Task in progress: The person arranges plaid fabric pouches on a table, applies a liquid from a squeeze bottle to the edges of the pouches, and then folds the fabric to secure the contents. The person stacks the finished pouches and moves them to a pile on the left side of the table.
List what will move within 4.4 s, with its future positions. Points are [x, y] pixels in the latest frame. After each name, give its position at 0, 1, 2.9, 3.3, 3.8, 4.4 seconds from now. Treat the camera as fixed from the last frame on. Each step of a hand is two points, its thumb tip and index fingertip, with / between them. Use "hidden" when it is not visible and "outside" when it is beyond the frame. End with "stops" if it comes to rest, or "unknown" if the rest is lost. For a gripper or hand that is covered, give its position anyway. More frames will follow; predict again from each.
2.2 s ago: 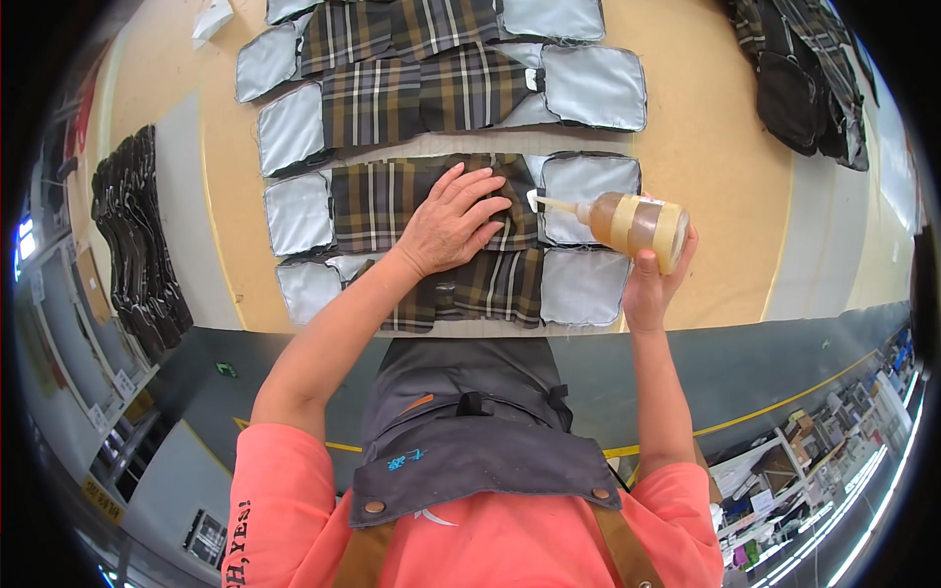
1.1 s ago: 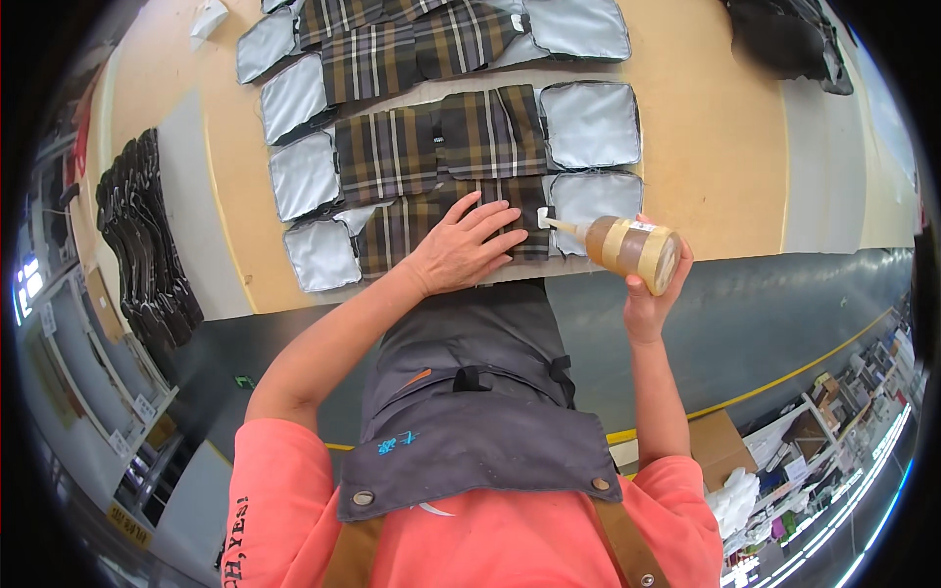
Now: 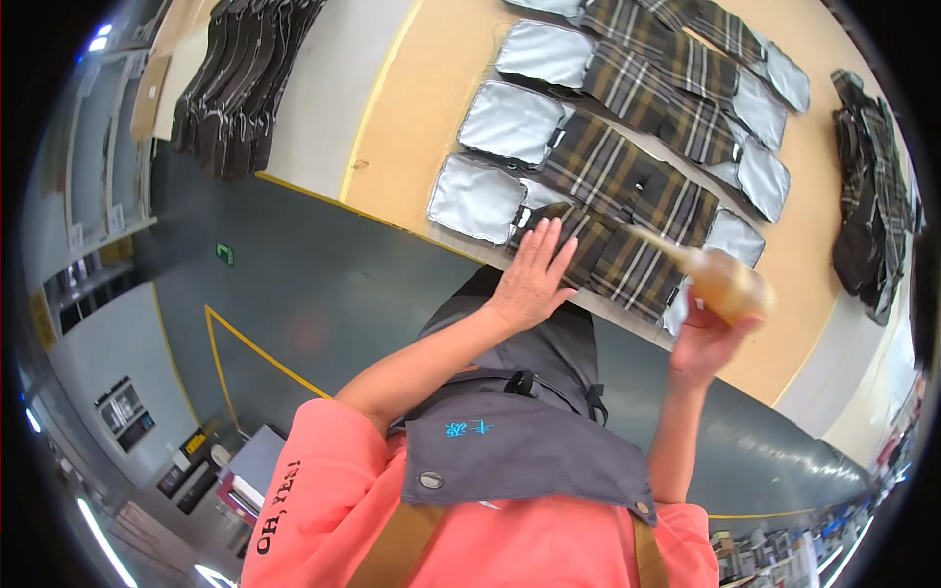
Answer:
amber squeeze bottle: [726, 285] [610, 243] [662, 144] [744, 85] [691, 72] [699, 75]
left hand: [573, 289]/[573, 239] [581, 296]/[579, 251] [640, 228]/[621, 176] [649, 110]/[609, 62] [665, 150]/[642, 94] [666, 151]/[639, 94]
right hand: [754, 322]/[746, 278] [603, 271]/[647, 224] [702, 151]/[677, 133] [787, 97]/[754, 77] [718, 74]/[722, 63] [721, 77]/[725, 69]

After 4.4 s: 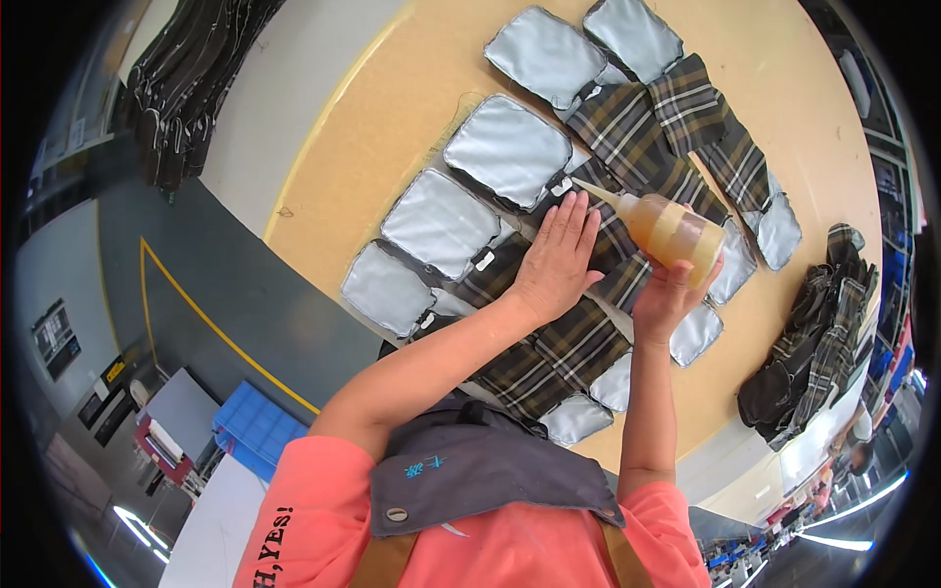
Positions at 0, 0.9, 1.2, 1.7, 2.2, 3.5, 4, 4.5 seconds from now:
amber squeeze bottle: [670, 234] [649, 241] [723, 231] [770, 196] [697, 125] [814, 179] [768, 126] [764, 125]
left hand: [599, 276]/[596, 213] [602, 280]/[593, 222] [619, 312]/[617, 248] [643, 178]/[620, 113] [650, 196]/[626, 132] [702, 134]/[680, 73] [701, 175]/[690, 115] [699, 176]/[687, 115]
right hand: [690, 262]/[707, 227] [657, 269]/[688, 231] [744, 260]/[711, 210] [788, 235]/[768, 195] [691, 148]/[717, 136] [825, 222]/[804, 181] [757, 144]/[775, 143] [756, 146]/[770, 143]

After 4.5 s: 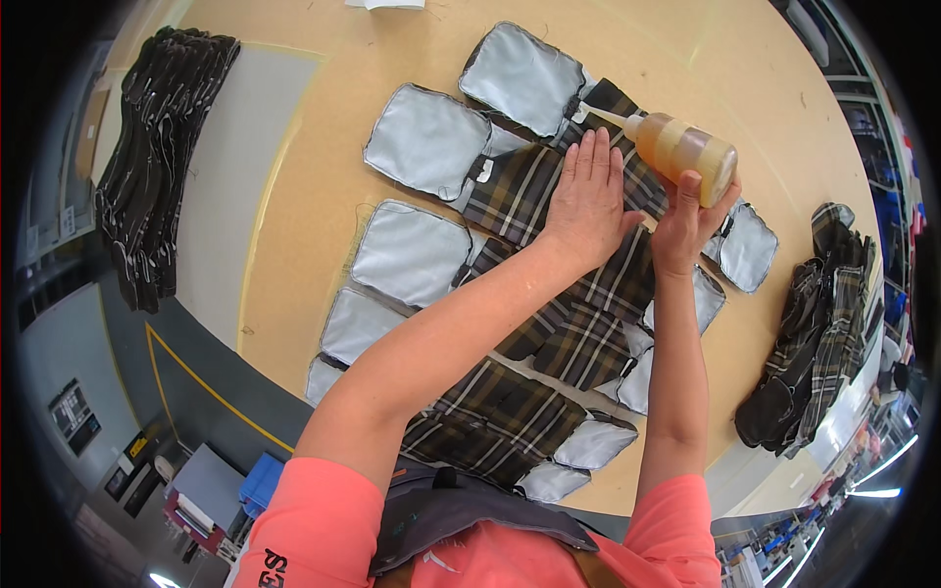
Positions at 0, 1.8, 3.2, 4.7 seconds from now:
amber squeeze bottle: [684, 154] [698, 456] stops
plaid zippered fabric pouch: [573, 240] [573, 240] [568, 218] [579, 228]
plaid zippered fabric pouch: [643, 176] [643, 156] [638, 167] [638, 167]
left hand: [639, 215]/[612, 147] [493, 34]/[510, 50] [420, 114]/[428, 114] [409, 243]/[414, 227]
right hand: [692, 170]/[716, 153] [763, 250]/[760, 237] [585, 273]/[602, 263] [670, 369]/[667, 357]

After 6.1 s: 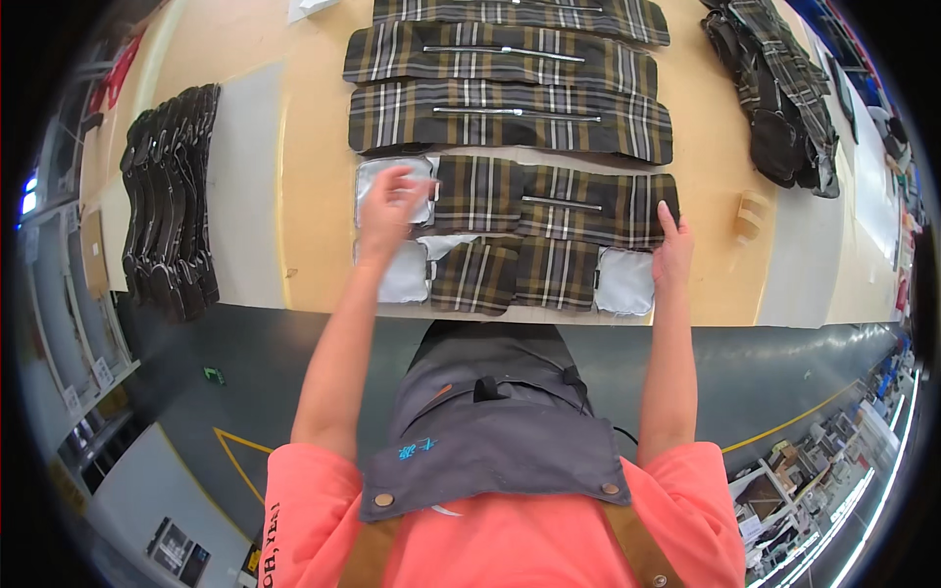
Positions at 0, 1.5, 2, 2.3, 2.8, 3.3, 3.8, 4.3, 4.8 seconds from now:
plaid zippered fabric pouch: [537, 201] [515, 200] stops
plaid zippered fabric pouch: [518, 12] [518, 12] [518, 12] [518, 12] [518, 12] [518, 12] [517, 20] [519, 42] [513, 68]
left hand: [421, 189]/[412, 176] [450, 282]/[452, 264] [380, 256]/[365, 254] [413, 242]/[376, 209] [434, 139]/[398, 100] [423, 66]/[391, 41] [409, 12]/outside [359, 23]/[350, 30] [346, 61]/[341, 66]
right hand: [666, 203]/[664, 196] [576, 282]/[579, 279] [648, 273]/[651, 281] [605, 245]/[633, 221] [572, 140]/[604, 105] [571, 76]/[592, 45] [629, 23]/[650, 9] [670, 51]/[667, 51] [671, 74]/[664, 77]

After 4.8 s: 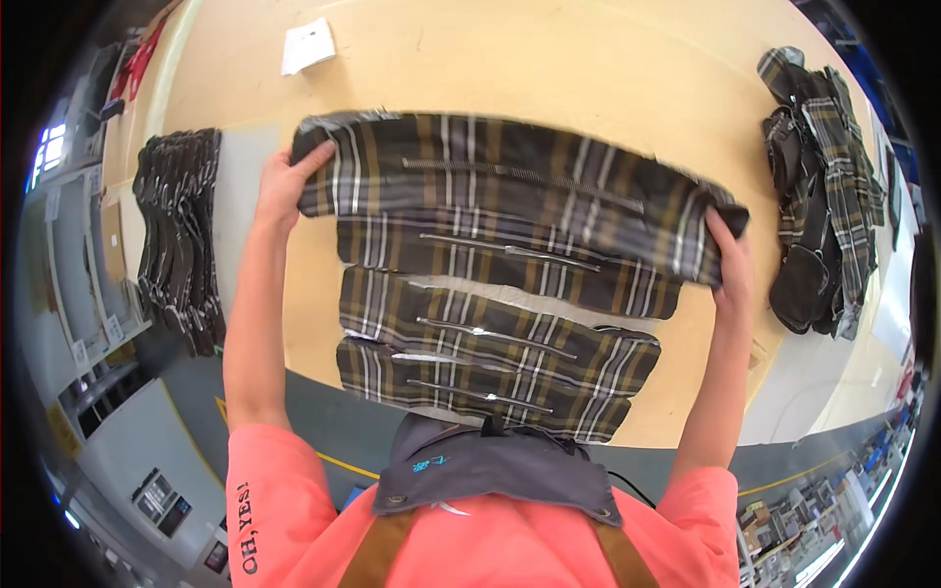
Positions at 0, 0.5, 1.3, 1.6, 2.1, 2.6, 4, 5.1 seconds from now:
plaid zippered fabric pouch: [476, 394] [476, 394] [476, 394] [477, 417] hidden hidden [165, 449] [164, 232]
plaid zippered fabric pouch: [493, 332] [493, 332] [481, 391] hidden hidden hidden hidden hidden
plaid zippered fabric pouch: [520, 182] [515, 240] [488, 364] [487, 378] [416, 461] [298, 542] [138, 406] hidden
left hand: [336, 151]/[335, 148] [352, 206]/[349, 200] [337, 325]/[337, 305] [367, 346]/[326, 315] [511, 478]/[484, 474] [346, 566]/[266, 558] [255, 427]/[228, 401] [159, 304]/[160, 303]
right hand: [709, 213]/[702, 205] [692, 271]/[689, 259] [658, 392]/[662, 374] [618, 399]/[635, 380] [533, 522]/[578, 453] outside unknown

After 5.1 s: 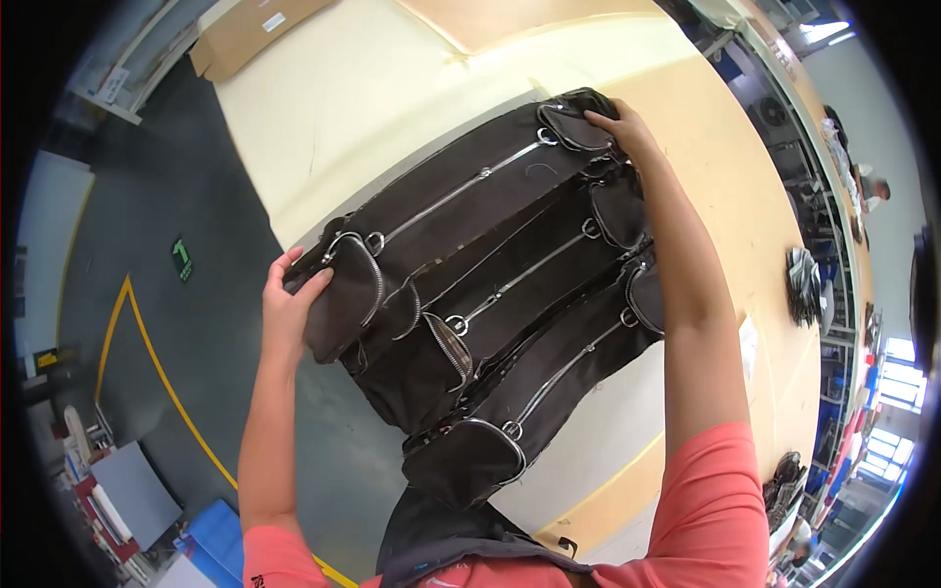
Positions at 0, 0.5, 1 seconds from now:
plaid zippered fabric pouch: [459, 198] [491, 174] [491, 174]
left hand: [328, 274]/[303, 251] [284, 263]/[250, 238] [609, 416]/[612, 382]
right hand: [582, 116]/[596, 106] [666, 138]/[679, 128] [739, 464]/[750, 460]

